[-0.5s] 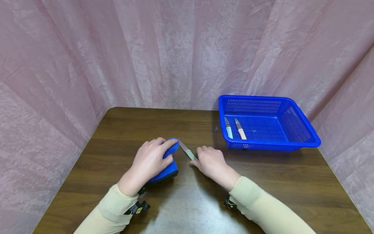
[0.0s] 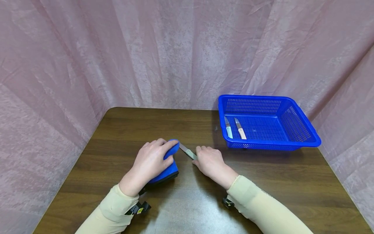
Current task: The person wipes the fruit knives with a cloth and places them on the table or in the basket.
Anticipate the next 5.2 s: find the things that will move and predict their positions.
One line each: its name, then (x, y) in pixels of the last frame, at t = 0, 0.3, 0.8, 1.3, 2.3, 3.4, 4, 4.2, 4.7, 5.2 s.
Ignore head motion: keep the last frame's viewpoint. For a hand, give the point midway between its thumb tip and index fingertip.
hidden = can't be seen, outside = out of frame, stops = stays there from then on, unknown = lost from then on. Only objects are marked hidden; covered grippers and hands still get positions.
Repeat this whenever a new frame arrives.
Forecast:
green-handled fruit knife: (191, 153) (192, 152) (194, 151) (197, 147) stops
blue cleaning cloth: (167, 165) (167, 165) (168, 164) (173, 160) (181, 161) (176, 157) (173, 155) stops
left hand: (172, 148) (173, 148) (174, 146) (179, 143) (188, 145) (182, 140) (178, 138) stops
right hand: (195, 160) (197, 160) (202, 161) (202, 157) stops

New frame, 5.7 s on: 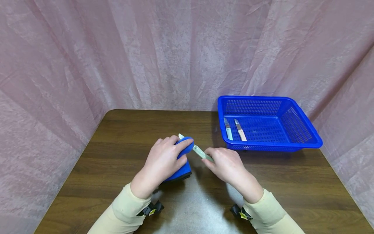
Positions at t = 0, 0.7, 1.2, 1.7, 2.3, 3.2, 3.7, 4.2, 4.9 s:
blue cleaning cloth: (179, 163) (180, 165) (177, 162) (173, 159) (170, 156) (166, 154) (166, 154) (168, 155) (171, 157)
left hand: (186, 146) (187, 149) (183, 146) (179, 142) (175, 140) (171, 137) (172, 137) (172, 137) (176, 140)

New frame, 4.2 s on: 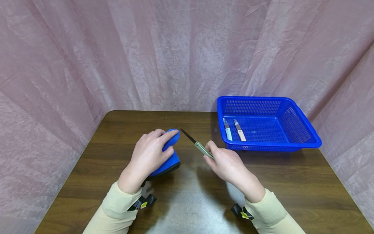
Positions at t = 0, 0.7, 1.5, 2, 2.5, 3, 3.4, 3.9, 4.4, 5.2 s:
blue cleaning cloth: (167, 155) (170, 157) (178, 164) (180, 165) (176, 163) (173, 160) (171, 159) (170, 158) (172, 159) (179, 165)
left hand: (172, 138) (176, 140) (185, 147) (186, 148) (182, 146) (178, 143) (177, 142) (176, 141) (178, 142) (186, 149)

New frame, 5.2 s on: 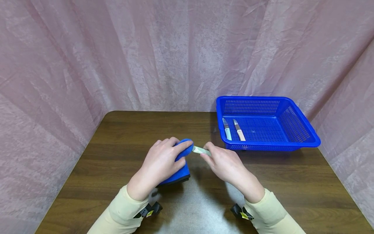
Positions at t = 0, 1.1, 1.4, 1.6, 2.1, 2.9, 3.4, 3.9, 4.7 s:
green-handled fruit knife: (196, 149) (195, 149) (195, 149) (195, 149) (196, 149) (196, 148) (196, 148) (196, 147) (206, 140)
blue cleaning cloth: (178, 165) (177, 165) (175, 163) (174, 162) (172, 162) (171, 160) (171, 159) (169, 158) (166, 159)
left hand: (185, 149) (184, 148) (181, 147) (179, 146) (178, 145) (177, 143) (176, 142) (174, 141) (171, 141)
right hand: (201, 154) (201, 154) (201, 154) (201, 154) (201, 154) (202, 153) (202, 153) (202, 152) (212, 146)

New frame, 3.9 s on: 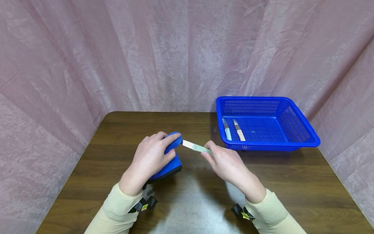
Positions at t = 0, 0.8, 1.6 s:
green-handled fruit knife: (196, 147) (206, 140) (232, 128)
right hand: (202, 152) (212, 146) (237, 137)

